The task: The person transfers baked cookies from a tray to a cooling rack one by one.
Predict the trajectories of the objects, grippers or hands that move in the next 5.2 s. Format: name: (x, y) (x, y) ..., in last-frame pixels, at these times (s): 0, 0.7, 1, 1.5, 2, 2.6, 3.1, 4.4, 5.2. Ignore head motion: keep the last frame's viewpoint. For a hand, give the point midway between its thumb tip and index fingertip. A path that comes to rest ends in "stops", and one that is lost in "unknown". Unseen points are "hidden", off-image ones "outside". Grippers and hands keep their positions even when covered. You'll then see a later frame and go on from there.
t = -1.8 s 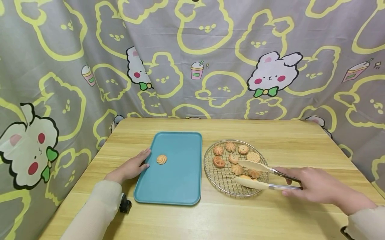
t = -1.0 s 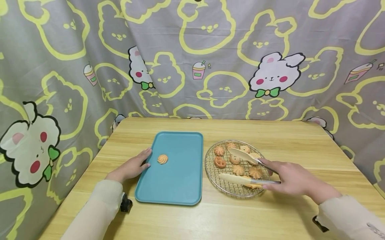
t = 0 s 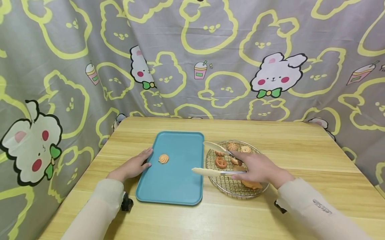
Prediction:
metal tongs with cream tips: (224, 173) (205, 170) (197, 169) (187, 169) (183, 168) (183, 165) (186, 164) (218, 163) (239, 174)
round swirl butter cookie: (164, 159) (164, 159) (164, 159) (164, 159) (164, 159) (164, 157) (167, 155) (194, 151) (211, 159)
right hand: (231, 164) (212, 162) (205, 161) (194, 162) (188, 163) (187, 163) (190, 161) (223, 160) (245, 171)

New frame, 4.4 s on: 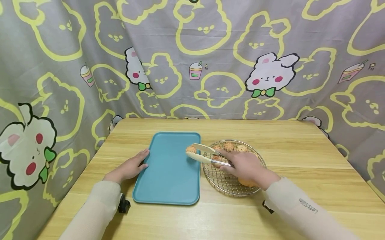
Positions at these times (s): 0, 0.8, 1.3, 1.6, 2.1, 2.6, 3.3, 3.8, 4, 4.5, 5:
metal tongs with cream tips: (214, 162) (235, 172) (242, 178) (244, 180) (246, 183) (245, 183) (240, 175) (245, 160) (248, 158) (258, 153) (269, 155)
round swirl butter cookie: (191, 151) (208, 159) (214, 167) (216, 169) (217, 173) stops
right hand: (219, 160) (241, 170) (248, 176) (251, 178) (253, 180) (253, 177) (251, 168) (258, 156) (262, 154) (275, 153) (286, 154)

